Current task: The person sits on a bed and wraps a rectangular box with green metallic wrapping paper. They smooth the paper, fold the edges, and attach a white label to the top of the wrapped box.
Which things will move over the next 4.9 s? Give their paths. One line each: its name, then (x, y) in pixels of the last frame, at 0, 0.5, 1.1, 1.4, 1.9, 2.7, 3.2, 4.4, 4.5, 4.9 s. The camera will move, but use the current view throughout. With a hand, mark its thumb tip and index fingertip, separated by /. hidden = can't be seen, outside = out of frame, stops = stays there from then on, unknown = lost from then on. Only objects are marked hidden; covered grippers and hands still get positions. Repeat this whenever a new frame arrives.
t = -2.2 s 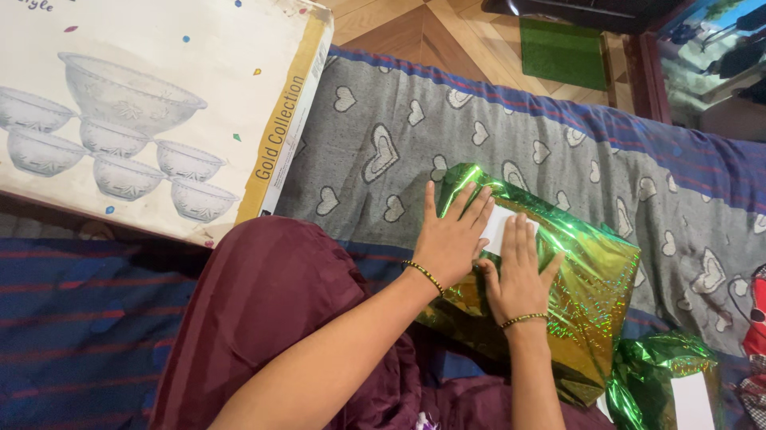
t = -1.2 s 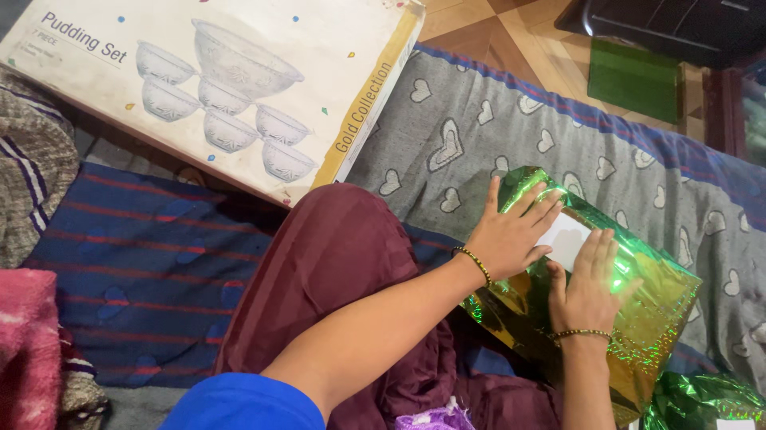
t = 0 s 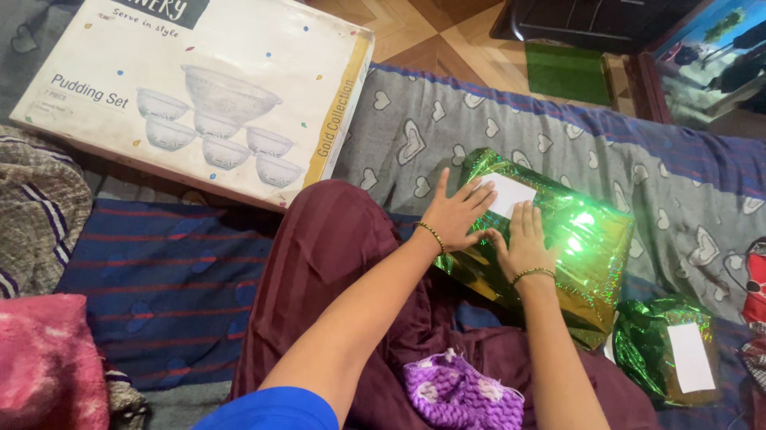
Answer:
small green foil-wrapped package: (666, 350) (666, 350) (666, 350) (666, 350) (666, 350) (666, 350) (666, 350) (676, 360) (685, 364) (712, 346)
white rectangular paper label: (691, 357) (691, 357) (691, 357) (691, 357) (691, 357) (691, 357) (691, 357) (687, 370) (696, 375) (725, 363)
left hand: (486, 235)/(493, 192) (491, 232)/(492, 188) (494, 230)/(494, 183) (491, 222)/(490, 174) (491, 238)/(496, 195) (605, 330)/(637, 292) (624, 363)/(674, 340) (701, 327)/(636, 330) (709, 334)/(647, 336) (740, 325)/(683, 320)
right hand: (493, 230)/(522, 201) (493, 232)/(523, 202) (492, 231)/(523, 202) (507, 233)/(539, 204) (540, 255)/(574, 228) (653, 363)/(711, 337) (653, 369)/(740, 338) (742, 395)/(713, 373) (749, 398)/(720, 375) outside/(745, 355)

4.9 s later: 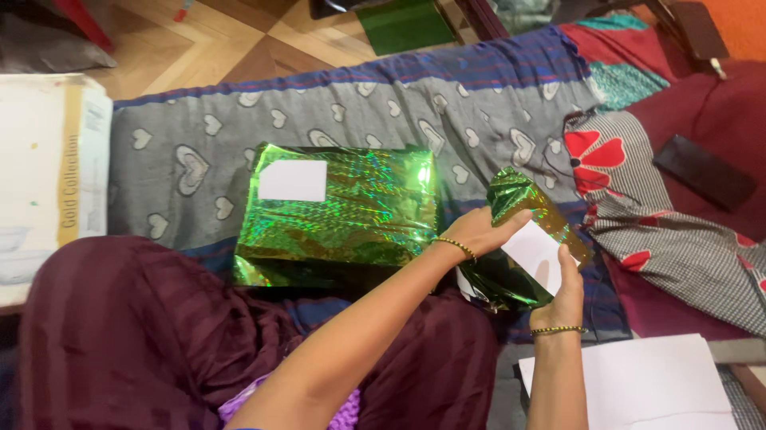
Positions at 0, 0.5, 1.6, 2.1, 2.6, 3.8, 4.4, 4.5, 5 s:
small green foil-wrapped package: (524, 242) (450, 201) (384, 207) (405, 136) (393, 170) (364, 225) (368, 227) (368, 229) (373, 236)
white rectangular paper label: (536, 254) (451, 214) (367, 227) (373, 171) (357, 199) (448, 250) (421, 287) stops
left hand: (527, 215)/(504, 228) (440, 182)/(412, 186) (349, 243)/(328, 198) (370, 180)/(343, 131) (363, 201)/(333, 162) (341, 272)/(301, 195) (373, 236)/(363, 171) (369, 244)/(365, 172) (361, 223)/(354, 180)
right hand: (566, 248)/(553, 238) (468, 200)/(471, 191) (396, 219)/(416, 209) (411, 165)/(438, 146) (397, 195)/(426, 173) (489, 252)/(507, 239) (468, 224)/(492, 193) (425, 230)/(435, 167) (399, 254)/(394, 189)

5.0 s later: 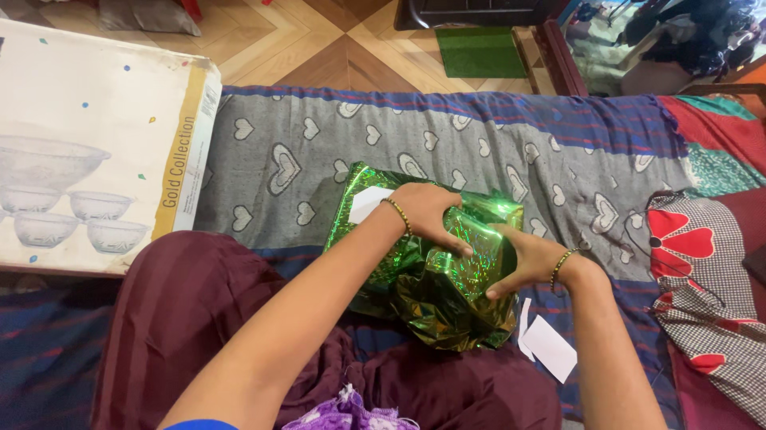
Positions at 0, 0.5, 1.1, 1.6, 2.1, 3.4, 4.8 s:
small green foil-wrapped package: (461, 270) (460, 269) (460, 276) (462, 276) (483, 301) (494, 318) (505, 318)
left hand: (463, 259)/(452, 210) (450, 242)/(399, 211) (469, 253)/(424, 246) (477, 280)/(463, 239) (480, 319)/(460, 251) (470, 350)/(488, 287) (476, 347)/(484, 310)
right hand: (494, 298)/(490, 226) (493, 297)/(492, 225) (493, 305)/(499, 234) (494, 326)/(495, 245) (520, 297)/(511, 276) (510, 273)/(498, 281) (512, 275)/(500, 269)

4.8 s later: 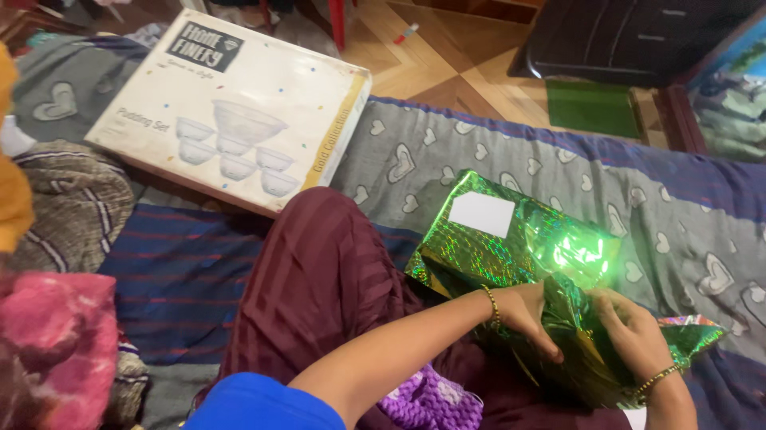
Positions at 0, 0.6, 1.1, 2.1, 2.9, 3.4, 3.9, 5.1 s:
small green foil-wrapped package: (586, 340) (589, 335) (589, 328) (548, 283) (551, 285) (543, 287) (543, 293) (539, 281)
left hand: (552, 355)/(565, 326) (561, 348)/(563, 320) (562, 328)/(525, 305) (537, 251)/(530, 258) (544, 237)/(536, 240) (544, 241)/(536, 244) (565, 248)/(541, 255) (545, 211)/(532, 217)
right hand: (601, 301)/(588, 295) (599, 285)/(614, 284) (672, 326)/(649, 318) (653, 277)/(596, 271) (642, 293)/(594, 283) (632, 299)/(598, 302) (577, 263)/(605, 253) (572, 259)/(606, 267)

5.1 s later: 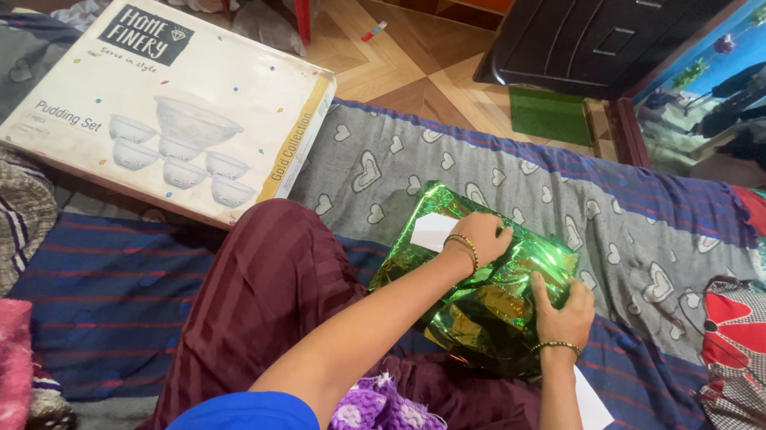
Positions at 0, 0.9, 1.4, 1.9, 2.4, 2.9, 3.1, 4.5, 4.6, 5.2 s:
small green foil-wrapped package: (503, 299) (504, 297) (507, 298) (516, 284) (519, 284) stops
left hand: (510, 230)/(496, 234) (523, 252)/(490, 246) (493, 281)/(500, 224) (479, 286)/(504, 290) (466, 302)/(470, 292) (456, 316)/(459, 292) (469, 300)/(473, 296) (444, 307)/(464, 303) (450, 303)/(460, 301) (450, 295)/(452, 295)
right hand: (534, 278)/(566, 284) (527, 264)/(559, 268) (530, 284)/(569, 246) (517, 319)/(533, 268) (530, 315)/(536, 269) (542, 306)/(574, 269) (548, 292)/(581, 268) (459, 350)/(484, 309) (461, 348)/(483, 304) (480, 331)/(487, 300)

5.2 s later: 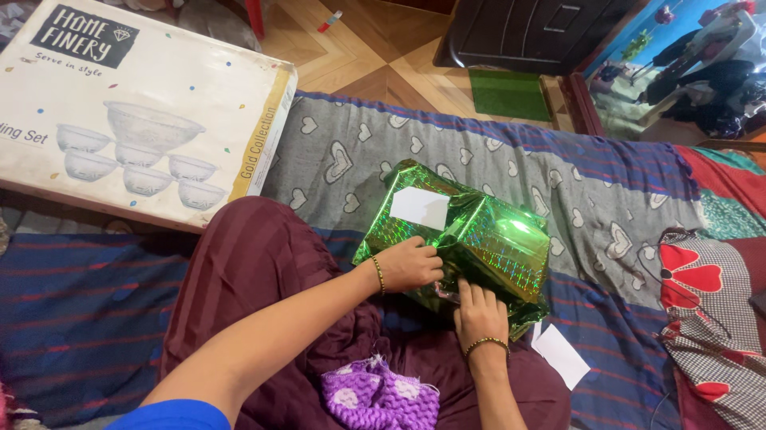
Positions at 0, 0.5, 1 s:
left hand: (428, 276)/(430, 276) (446, 249)/(441, 246) (453, 254)/(446, 251)
right hand: (460, 307)/(463, 277) (483, 294)/(483, 282) (500, 296)/(505, 289)

